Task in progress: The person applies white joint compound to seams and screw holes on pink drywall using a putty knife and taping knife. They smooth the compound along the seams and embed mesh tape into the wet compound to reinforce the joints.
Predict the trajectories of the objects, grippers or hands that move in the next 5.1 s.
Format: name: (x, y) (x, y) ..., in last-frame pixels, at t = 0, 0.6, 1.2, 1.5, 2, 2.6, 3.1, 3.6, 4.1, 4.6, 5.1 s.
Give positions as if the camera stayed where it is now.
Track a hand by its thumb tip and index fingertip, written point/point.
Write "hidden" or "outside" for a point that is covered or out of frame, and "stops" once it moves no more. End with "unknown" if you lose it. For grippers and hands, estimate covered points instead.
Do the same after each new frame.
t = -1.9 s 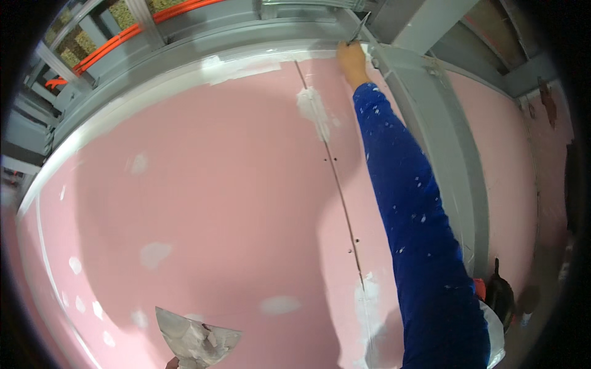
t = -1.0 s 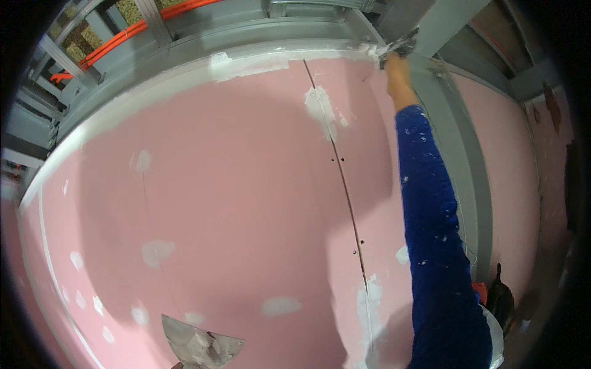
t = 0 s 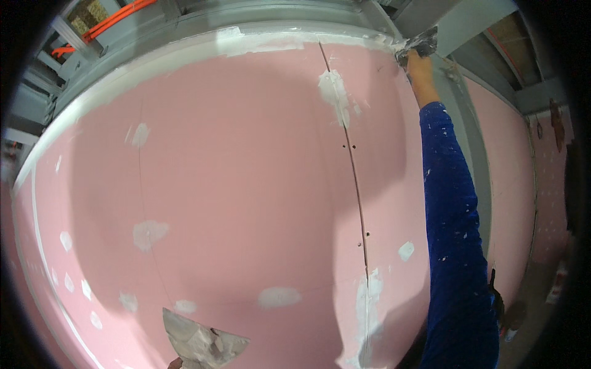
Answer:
wide putty knife with handle: (203, 341) (201, 342) (202, 341) (200, 342) (198, 344) (195, 346) (196, 346) (194, 346) (177, 348) (159, 353) (155, 360)
dark rectangular scraper blade: (416, 46) (411, 50) (413, 49) (416, 46) (413, 48) (414, 47) (416, 44) (412, 45) (404, 28) (373, 16) (311, 12)
left hand: outside/(194, 359) outside/(189, 357) outside/(192, 358) outside/(193, 360) outside/(192, 361) outside/(188, 362) outside/(189, 364) outside/(187, 364) outside/(174, 367) outside outside
right hand: (407, 47)/(408, 53) (402, 48)/(405, 45) (404, 47)/(403, 46) (404, 46)/(405, 45) (405, 46)/(403, 49) (405, 43)/(404, 46) (405, 44)/(404, 47) (403, 43)/(404, 48) (382, 32)/(384, 37) (345, 27)/(359, 30) (288, 23)/(304, 24)

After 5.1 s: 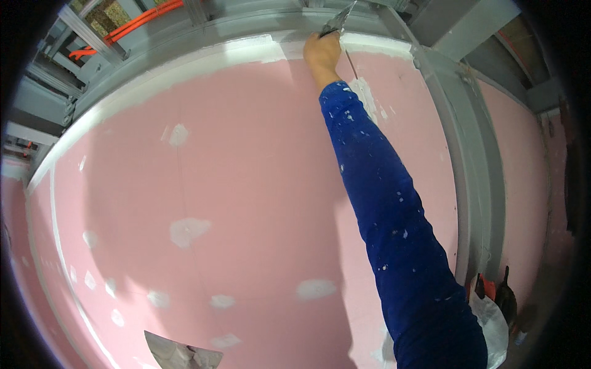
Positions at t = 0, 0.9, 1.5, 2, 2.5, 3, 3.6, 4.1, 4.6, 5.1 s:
wide putty knife with handle: (182, 355) (196, 358) (198, 357) (197, 357) (199, 358) (197, 361) (198, 364) (195, 367) outside outside
dark rectangular scraper blade: (337, 21) (357, 27) (433, 47) (429, 47) (430, 48) (433, 47) (435, 45) (433, 42) (404, 30) (357, 15)
right hand: (316, 31)/(330, 33) (348, 24)/(356, 23) (430, 43)/(426, 46) (423, 48)/(423, 54) (427, 49)/(428, 53) (427, 50)/(430, 54) (431, 47)/(431, 50) (423, 41)/(428, 43) (389, 32)/(403, 30) (328, 28)/(361, 22)

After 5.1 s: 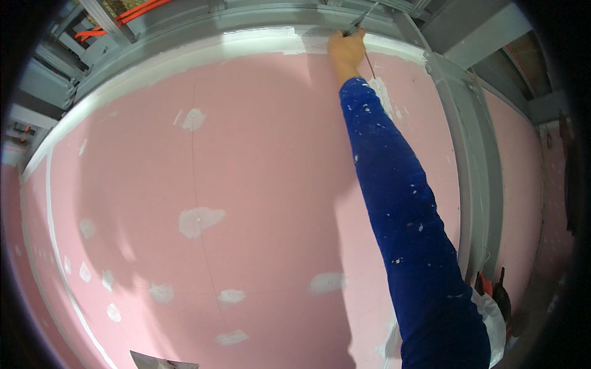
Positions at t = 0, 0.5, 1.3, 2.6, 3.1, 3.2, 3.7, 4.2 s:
wide putty knife with handle: (163, 363) outside (219, 334) (160, 298) (171, 311) (151, 307) (186, 312) (198, 321)
dark rectangular scraper blade: (360, 20) (299, 17) (265, 197) (209, 238) (184, 272) (183, 288) (215, 279) (221, 301)
left hand: outside outside outside/(209, 357) (170, 333)/(180, 313) (180, 339)/(183, 328) (168, 337)/(173, 325) (199, 338)/(183, 332) (193, 348)/(177, 337)
right hand: (333, 31)/(363, 27) (277, 30)/(317, 20) (276, 219)/(269, 192) (211, 243)/(207, 243) (198, 296)/(172, 258) (203, 305)/(178, 276) (225, 292)/(210, 283) (218, 303)/(203, 313)

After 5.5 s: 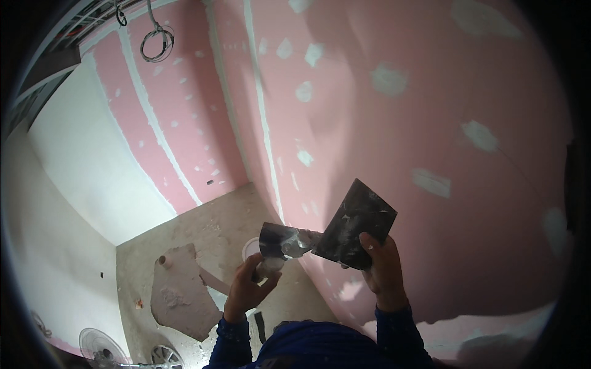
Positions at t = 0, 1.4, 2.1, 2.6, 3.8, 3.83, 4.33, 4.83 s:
left hand: (275, 275)/(266, 257) (307, 265)/(303, 246) (300, 251)/(296, 231) (290, 245)/(288, 233) (273, 258)/(265, 243) (273, 259)/(264, 243) (281, 255)/(276, 242) (282, 261)/(278, 249)

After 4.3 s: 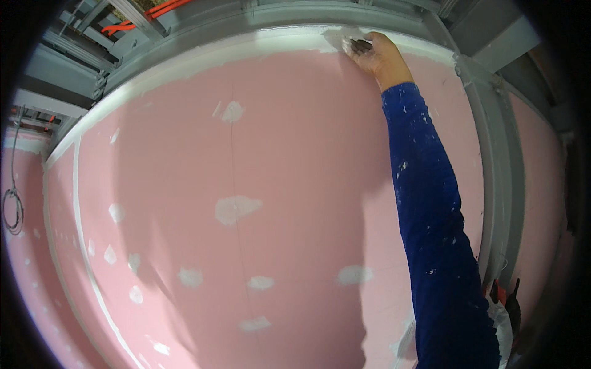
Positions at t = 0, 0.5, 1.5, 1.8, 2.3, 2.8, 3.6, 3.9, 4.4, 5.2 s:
dark rectangular scraper blade: (358, 45) (374, 23) (460, 55) (462, 48) (417, 27) (344, 14) (250, 59) (231, 286) (277, 353) outside
right hand: (366, 33)/(358, 35) (376, 21)/(378, 18) (452, 54)/(452, 56) (450, 50)/(454, 51) (397, 34)/(421, 36) (322, 26)/(359, 22) (225, 79)/(240, 64) (234, 292)/(225, 273) (274, 368)/(263, 358) outside

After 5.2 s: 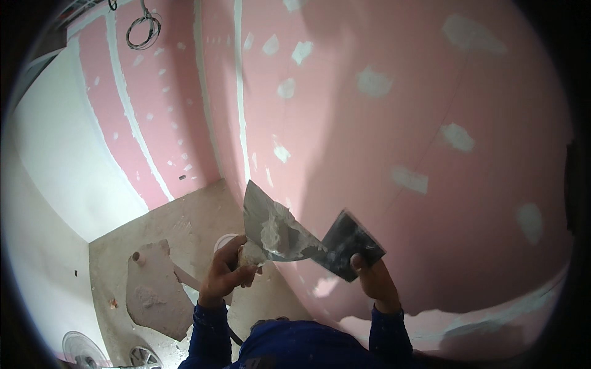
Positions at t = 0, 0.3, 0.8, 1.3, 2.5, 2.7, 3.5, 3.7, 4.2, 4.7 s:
wide putty knife with handle: (274, 231) (306, 249) (289, 241) (298, 266) (263, 235) (263, 232) (301, 239) (305, 250) (290, 257) (286, 251)
dark rectangular scraper blade: (348, 244) (363, 238) (345, 263) (324, 244) (326, 247) (329, 245) (340, 237) (340, 231) (325, 266) (321, 257)
left hand: (259, 271)/(258, 241) (283, 285)/(280, 257) (264, 270)/(266, 246) (272, 293)/(268, 267) (264, 278)/(250, 257) (266, 276)/(252, 255) (285, 288)/(277, 253) (285, 298)/(281, 265) (269, 291)/(270, 267) (263, 279)/(270, 261)
right hand: (351, 255)/(345, 248) (357, 255)/(356, 240) (342, 254)/(331, 265) (330, 233)/(314, 235) (340, 249)/(335, 241) (345, 248)/(340, 239) (346, 240)/(340, 236) (347, 234)/(341, 226) (321, 289)/(320, 269) (328, 265)/(322, 255)

